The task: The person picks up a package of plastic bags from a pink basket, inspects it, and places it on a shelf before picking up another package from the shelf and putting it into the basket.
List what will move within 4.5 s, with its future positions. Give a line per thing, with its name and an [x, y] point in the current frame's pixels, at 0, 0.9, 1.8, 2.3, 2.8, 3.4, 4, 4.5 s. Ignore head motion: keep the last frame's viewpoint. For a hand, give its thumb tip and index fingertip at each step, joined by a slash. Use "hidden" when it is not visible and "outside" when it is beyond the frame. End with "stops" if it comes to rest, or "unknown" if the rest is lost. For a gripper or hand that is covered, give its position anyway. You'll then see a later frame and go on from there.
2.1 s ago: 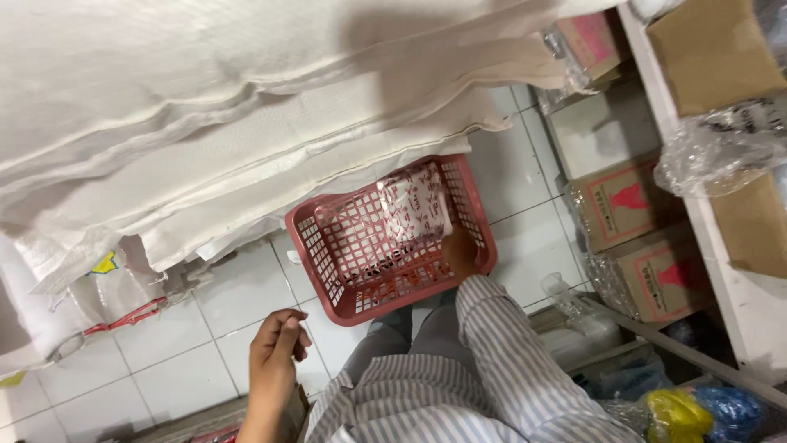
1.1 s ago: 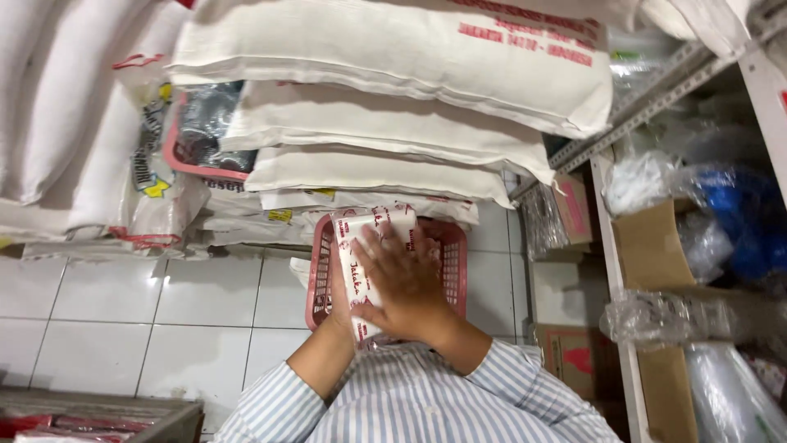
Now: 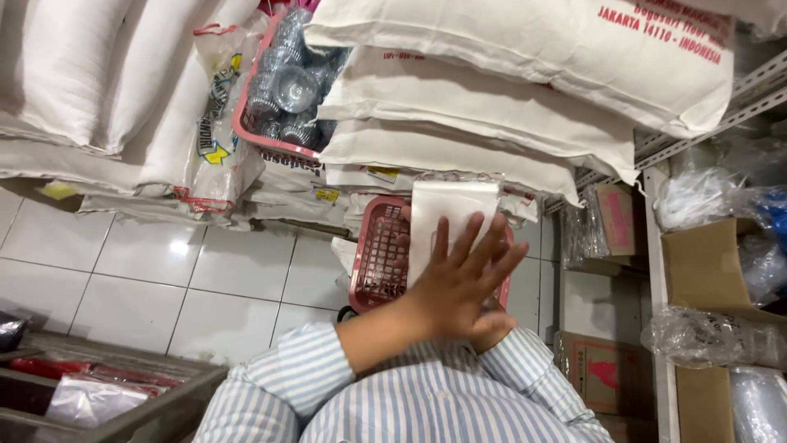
white plastic bag package with red print: [453, 240] [517, 276] [688, 335] outside outside outside outside outside
left hand: [515, 318]/[513, 240] [514, 272]/[512, 222] [706, 324]/[703, 323] outside outside outside outside [763, 306]/[749, 267]
right hand: [477, 235]/[431, 216] [584, 274]/[518, 242] [768, 388]/[752, 364] outside outside outside outside outside

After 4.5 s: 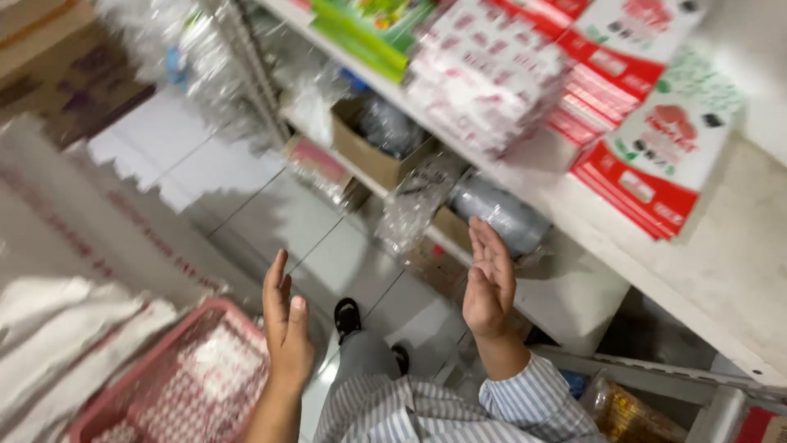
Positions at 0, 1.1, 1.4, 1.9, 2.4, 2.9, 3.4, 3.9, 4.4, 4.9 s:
white plastic bag package with red print: [224, 358] [224, 358] [224, 358] [226, 341] outside outside outside outside outside outside
left hand: [299, 297]/[280, 258] outside outside outside outside outside outside outside outside outside
right hand: [477, 268]/[485, 225] [189, 381]/[189, 358] [245, 349]/[259, 333] [240, 348]/[264, 325] outside/[181, 431] outside outside outside outside outside

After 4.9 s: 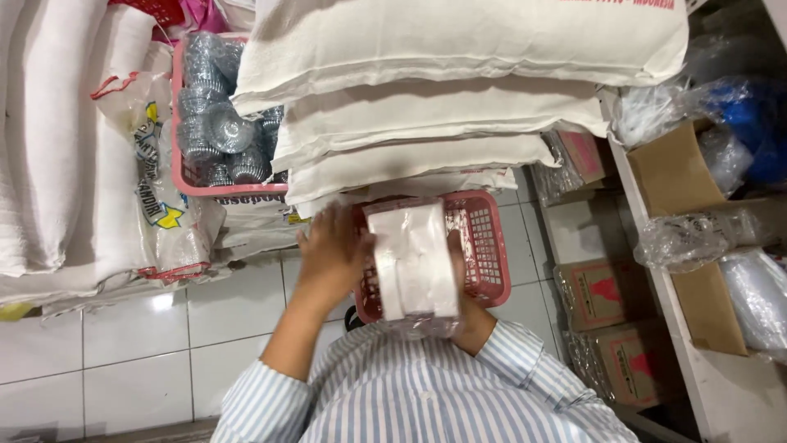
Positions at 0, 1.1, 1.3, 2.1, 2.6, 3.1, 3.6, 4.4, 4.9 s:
white plastic bag package with red print: [413, 263] [430, 271] [447, 256] [512, 285] [658, 278] [743, 275] outside outside hidden
left hand: [372, 239]/[350, 201] [387, 274]/[388, 268] [392, 246]/[393, 239] [460, 269]/[458, 264] [590, 286]/[591, 273] [725, 221]/[718, 222] outside [733, 160]/[713, 173] [521, 180]/[519, 196]
right hand: [410, 263]/[394, 230] [468, 232]/[463, 232] [505, 229]/[497, 230] [570, 283]/[601, 254] [736, 305]/[739, 288] [783, 328]/[777, 322] outside outside [602, 255]/[596, 253]

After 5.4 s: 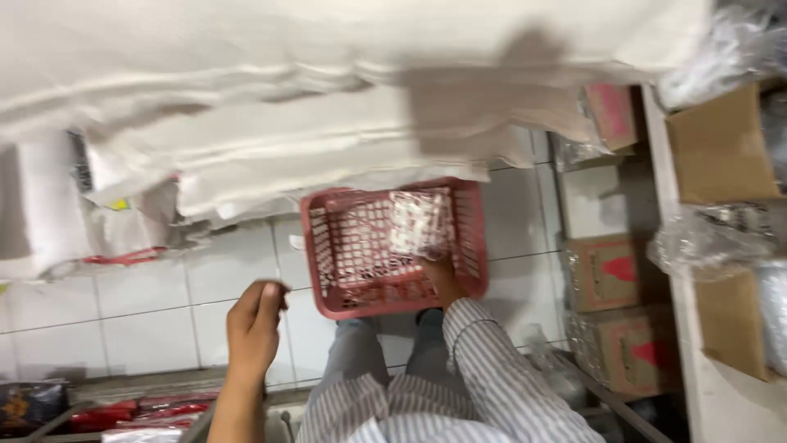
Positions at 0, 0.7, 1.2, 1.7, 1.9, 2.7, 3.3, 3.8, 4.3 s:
white plastic bag package with red print: [419, 221] [384, 238] [253, 377] [161, 377] [149, 391] outside [136, 344] [116, 367] [107, 397]
left hand: [271, 287]/[286, 294] [232, 294]/[246, 298] [268, 296]/[298, 280] [186, 321]/[236, 294] [263, 396]/[283, 366] [294, 429]/[254, 337] [148, 309]/[174, 295] [119, 292]/[160, 293] [130, 283]/[169, 286]
right hand: [413, 253]/[429, 241] [398, 253]/[398, 252] [372, 293]/[376, 275] [296, 307]/[333, 246] [330, 324]/[290, 271] [340, 310]/[247, 279] [288, 275]/[287, 267] [276, 298]/[282, 307] [272, 315]/[284, 309]

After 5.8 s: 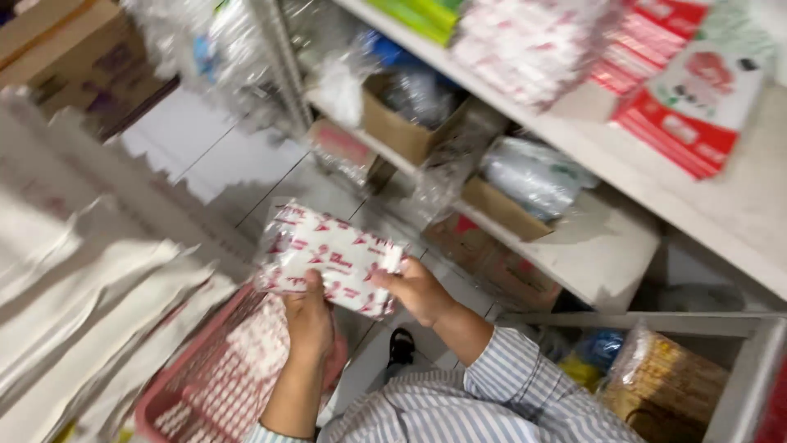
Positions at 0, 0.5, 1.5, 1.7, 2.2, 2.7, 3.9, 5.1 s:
white plastic bag package with red print: [334, 258] outside hidden hidden hidden hidden hidden hidden
white plastic bag package with red print: [261, 338] [261, 338] [261, 338] [269, 301] [254, 313] outside outside outside
left hand: [314, 272]/[326, 259] [413, 215]/[412, 192] [212, 420]/[228, 426] outside outside outside/[131, 401] outside outside
right hand: [375, 274]/[364, 261] outside [302, 319]/[306, 311] [293, 323]/[309, 307] [279, 326]/[288, 311] [221, 423]/[213, 378] outside outside

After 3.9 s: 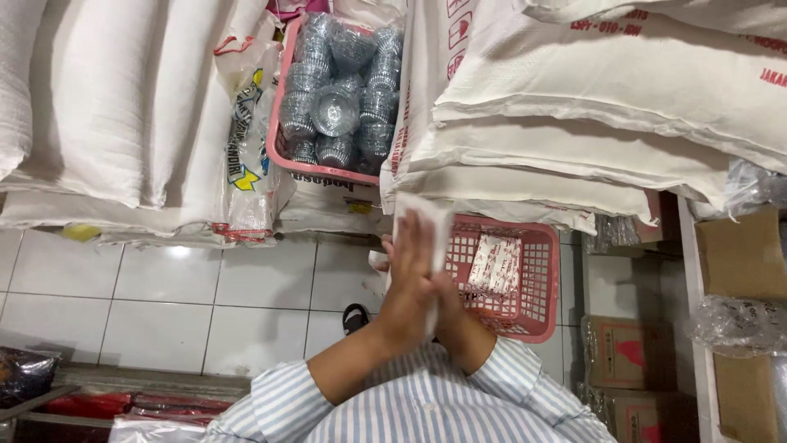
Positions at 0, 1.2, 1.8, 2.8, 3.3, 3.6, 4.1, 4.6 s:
white plastic bag package with red print: [422, 252] [393, 294] [422, 283] [457, 299] [549, 300] [686, 308] outside outside
left hand: [424, 284]/[424, 225] [377, 260]/[389, 258] [354, 256]/[357, 275] [396, 253]/[403, 245] [477, 236]/[476, 244] [475, 240]/[475, 253] [537, 243]/[534, 254] [516, 277]/[512, 286]
right hand: [438, 277]/[422, 222] [406, 333]/[376, 288] [484, 248]/[482, 252] [472, 300]/[472, 278] [549, 304]/[545, 285] [673, 308]/[666, 295] outside outside

